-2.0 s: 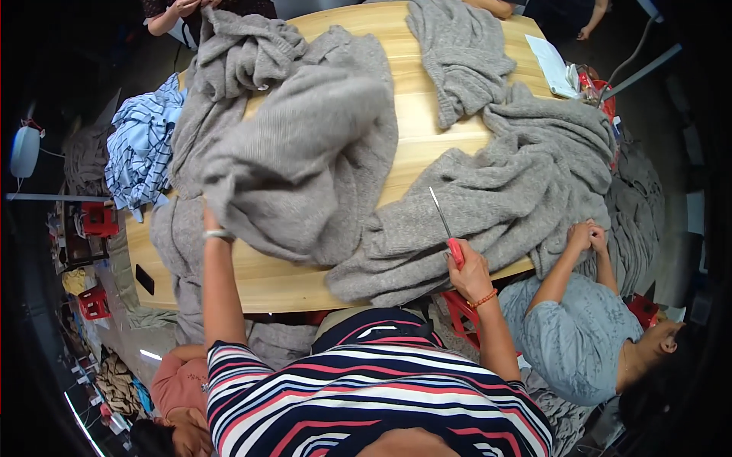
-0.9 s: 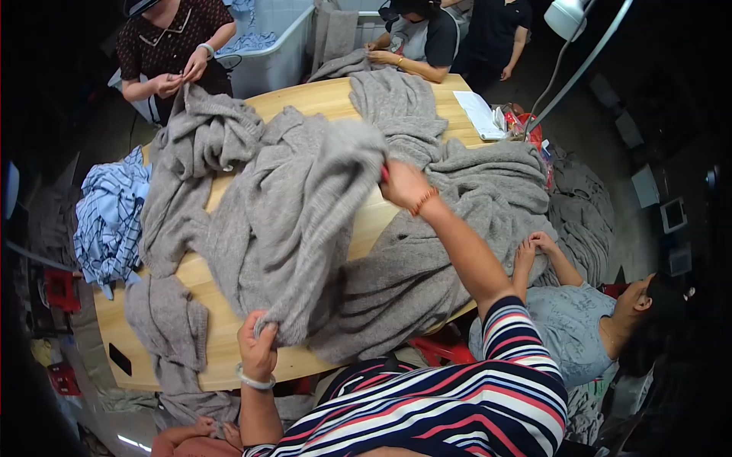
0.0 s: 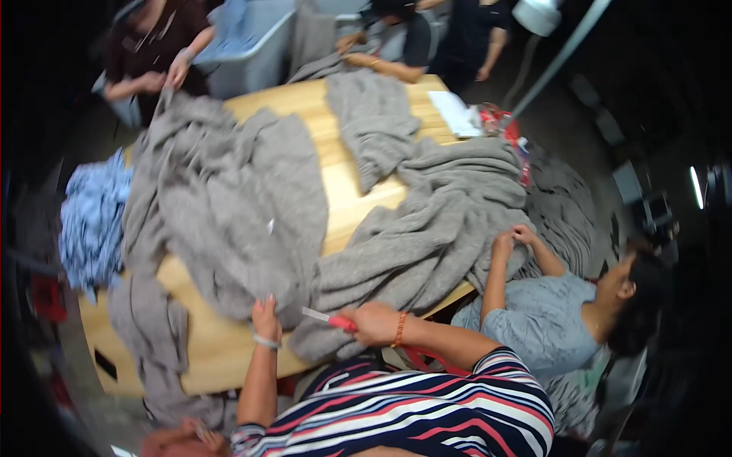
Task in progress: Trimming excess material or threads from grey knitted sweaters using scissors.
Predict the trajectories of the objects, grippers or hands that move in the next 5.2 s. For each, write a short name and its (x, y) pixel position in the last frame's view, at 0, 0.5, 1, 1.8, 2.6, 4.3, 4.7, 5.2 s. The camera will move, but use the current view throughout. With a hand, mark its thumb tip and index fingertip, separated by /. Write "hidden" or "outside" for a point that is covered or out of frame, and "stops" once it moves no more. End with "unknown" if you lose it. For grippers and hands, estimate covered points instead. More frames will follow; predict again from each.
red-handled metal blade tool: (329, 319) (294, 292) (305, 306) (307, 312) (308, 303) (334, 278) (335, 282) (349, 282)
grey knitted sweater: (234, 223) (237, 236) (222, 245) (224, 241) (226, 238) (146, 257) (135, 340) (171, 325)
grey knitted sweater: (288, 171) (288, 171) (288, 171) (288, 171) (288, 171) (288, 171) (288, 171) (263, 215)
left hand: (271, 297)/(271, 293) (298, 303)/(301, 316) (251, 269)/(251, 267) (247, 273)/(239, 269) (232, 271)/(227, 272) (55, 355)/(58, 338) unknown
right hand: (349, 335)/(347, 325) (313, 314)/(300, 294) (323, 319)/(321, 312) (329, 324)/(324, 312) (327, 318)/(321, 306) (349, 297)/(349, 283) (345, 300)/(343, 287) (359, 297)/(360, 289)

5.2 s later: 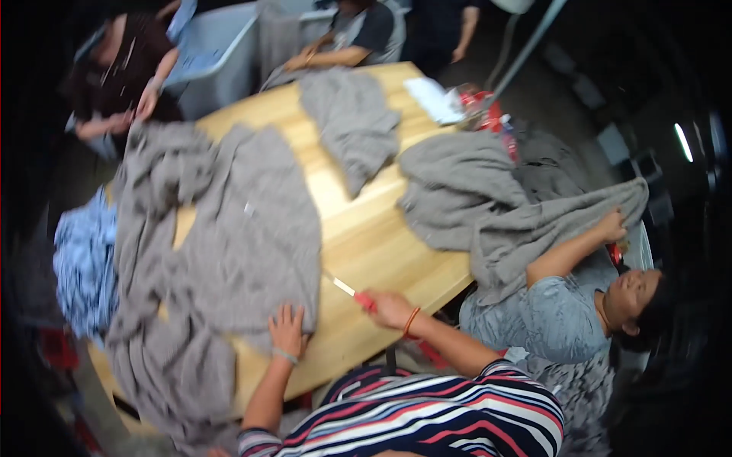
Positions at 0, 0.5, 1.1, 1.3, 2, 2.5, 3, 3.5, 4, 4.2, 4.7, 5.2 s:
red-handled metal blade tool: (352, 292) (372, 264) (363, 289) (365, 291) (385, 289) (402, 240) (346, 270) (331, 266) (342, 265) (330, 281) (313, 281) (358, 267)
grey knitted sweater: (254, 234) (280, 236) (265, 275) (265, 277) (262, 249) (291, 249) (312, 267) (309, 269) (302, 270) (300, 270) (303, 266) (313, 274)
left hand: (306, 336)/(295, 307) (284, 284)/(281, 270) (246, 326)/(223, 321) (248, 326)/(226, 317) (299, 231)/(293, 243) (205, 230)/(208, 210) (259, 247)/(256, 232) (264, 253)/(269, 232) (258, 240)/(255, 233) (253, 247)/(253, 242) (248, 250)/(255, 242) (279, 305)/(268, 287)
right hand: (365, 307)/(365, 298) (379, 287)/(381, 274) (375, 308)/(373, 294) (376, 311)/(374, 297) (397, 308)/(396, 294) (405, 265)/(405, 249) (365, 287)/(359, 272) (355, 283)/(349, 271) (358, 282)/(353, 270) (350, 291)/(349, 281) (332, 292)/(334, 286) (370, 286)/(367, 275)

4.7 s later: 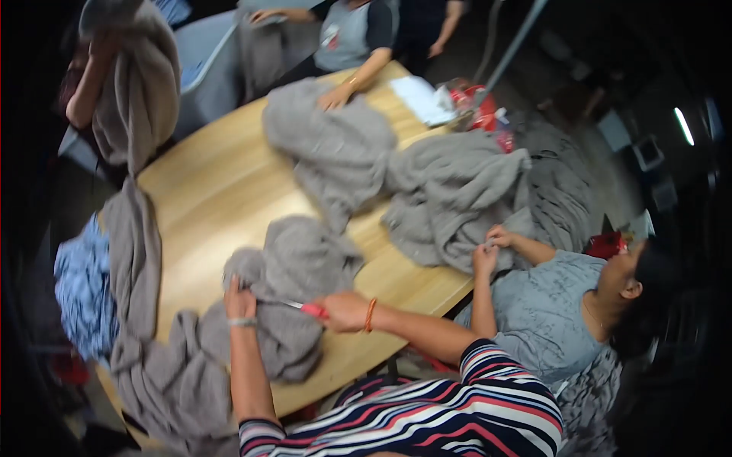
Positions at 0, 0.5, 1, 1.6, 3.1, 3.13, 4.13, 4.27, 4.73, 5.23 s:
red-handled metal blade tool: (297, 305) (343, 289) (349, 312) (336, 287) (326, 289) (331, 286) (364, 330) (351, 315) (337, 324) (341, 320)
grey knitted sweater: (286, 291) (288, 301) (283, 305) (294, 338) (295, 315) (293, 313) (292, 304) (294, 302) (290, 302) (285, 302)
left hand: (237, 273)/(244, 264) (268, 327)/(257, 310) (290, 357)/(286, 355) (231, 311)/(240, 311) (197, 241)/(178, 227) (217, 233)/(198, 223) (322, 308)/(312, 283) (323, 307)/(315, 281) unknown
right hand: (316, 317)/(319, 310) (355, 308)/(353, 297) (364, 330)/(361, 316) (338, 324)/(339, 305) (335, 329)/(334, 312) (338, 324)/(338, 308) (376, 347)/(386, 342) (364, 332)/(374, 328) (353, 341)/(362, 338) (354, 337)/(362, 331)

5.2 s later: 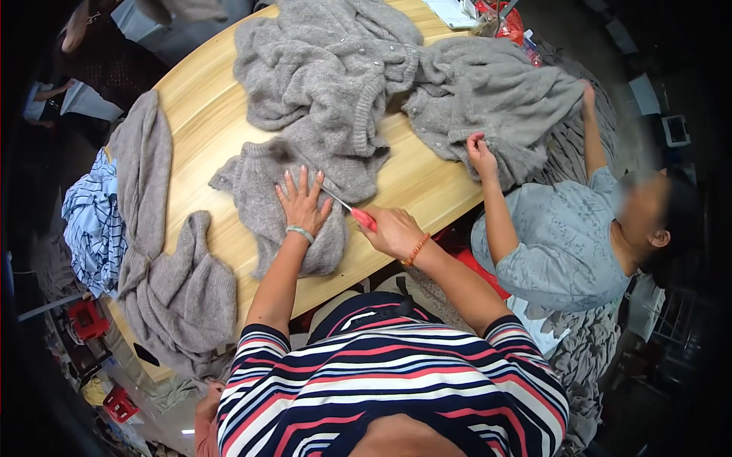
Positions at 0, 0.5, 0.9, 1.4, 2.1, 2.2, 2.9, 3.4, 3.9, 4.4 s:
red-handled metal blade tool: (348, 208) (375, 233) (427, 209) (492, 225) (447, 187) (443, 185) (377, 218) (345, 178) (350, 197) (346, 192)
grey knitted sweater: (292, 200) (289, 206) (356, 218) (446, 172) (432, 160) stops
grey knitted sweater: (315, 86) (315, 86) (315, 86) (315, 86) (300, 92) (296, 99) (278, 129) (279, 131) (278, 130) (273, 134)
left hand: (329, 201)/(321, 174) (263, 187)/(227, 177) (339, 235)/(339, 214) (456, 127)/(445, 113) (292, 161)/(281, 151) (295, 183)/(282, 170) (313, 195)/(302, 174) (323, 190)/(309, 167) (324, 205)/(309, 185) (303, 176)/(291, 154)
right hand: (361, 227)/(371, 222) (383, 252)/(386, 238) (429, 234)/(431, 220) (481, 227)/(486, 212) (446, 208)/(450, 193) (444, 207)/(448, 191) (391, 233)/(388, 218) (356, 191)/(366, 183) (363, 215)/(374, 206) (361, 209)/(368, 199)

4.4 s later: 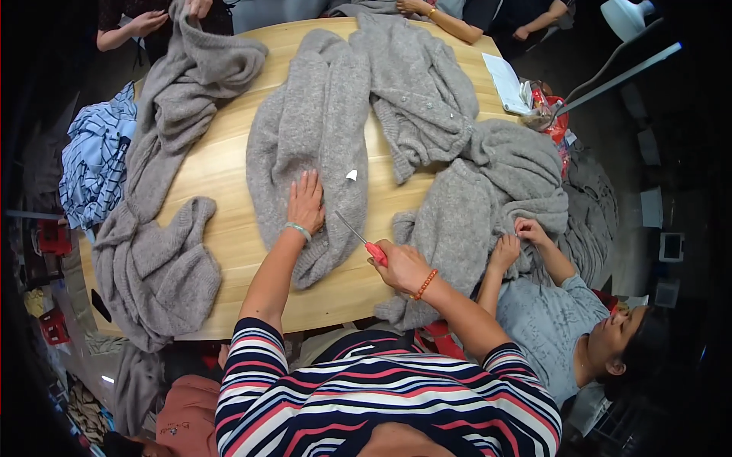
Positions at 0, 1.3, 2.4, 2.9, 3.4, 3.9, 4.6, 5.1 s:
red-handled metal blade tool: (363, 240) (417, 234) (361, 270) (347, 258) (336, 227) (344, 242) (321, 207) (372, 253)
grey knitted sweater: (311, 154) (313, 161) (286, 176) (281, 177) (285, 168) (277, 168) (277, 174) (272, 186)
left hand: (321, 203)/(318, 177) (290, 214)/(278, 193) (308, 235)/(308, 232) (310, 223)/(303, 198) (301, 193)/(291, 164) (305, 197)/(294, 167) (307, 207)/(303, 179) (316, 219)/(295, 187)
right hand: (372, 262)/(380, 253) (420, 258)/(423, 245) (372, 289)/(376, 280) (360, 276)/(366, 265) (349, 247)/(356, 237) (356, 258)/(365, 250) (332, 226)/(342, 222) (372, 273)/(376, 262)

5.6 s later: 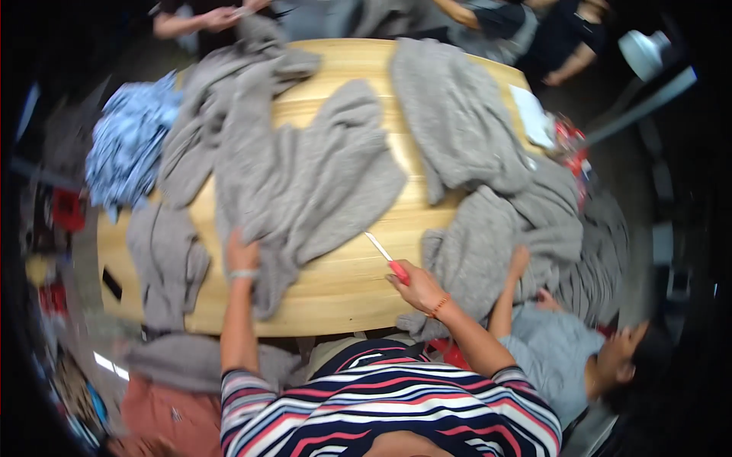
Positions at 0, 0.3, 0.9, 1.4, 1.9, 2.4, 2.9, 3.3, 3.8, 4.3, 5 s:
red-handled metal blade tool: (388, 258) (386, 248) (460, 261) (441, 256) (418, 262) (405, 270) (395, 286) (410, 246) (442, 196) (409, 221) (438, 202)
grey knitted sweater: (297, 183) (243, 213) (314, 208) stops
grey knitted sweater: (457, 120) (457, 120) (466, 115) (441, 130) (394, 167) (391, 171) (387, 176) (398, 170) (372, 175) (367, 174) (372, 191)
left hand: (244, 246)/(227, 232) (154, 242)/(138, 227) (442, 185)/(462, 152) (360, 208)/(383, 191) (325, 270)/(338, 247) (373, 238)/(374, 209) (374, 232)/(374, 206) (367, 258)/(370, 231) (259, 234)/(257, 212) (369, 230)/(366, 216) (348, 280)/(341, 251)
right hand: (385, 278)/(390, 266) (386, 268)/(392, 260) (454, 282)/(459, 269) (441, 277)/(445, 264) (419, 281)/(422, 270) (406, 283)/(413, 279) (400, 302)/(409, 303) (412, 264)/(414, 252) (435, 219)/(446, 201) (413, 240)/(414, 221) (434, 224)/(441, 206)

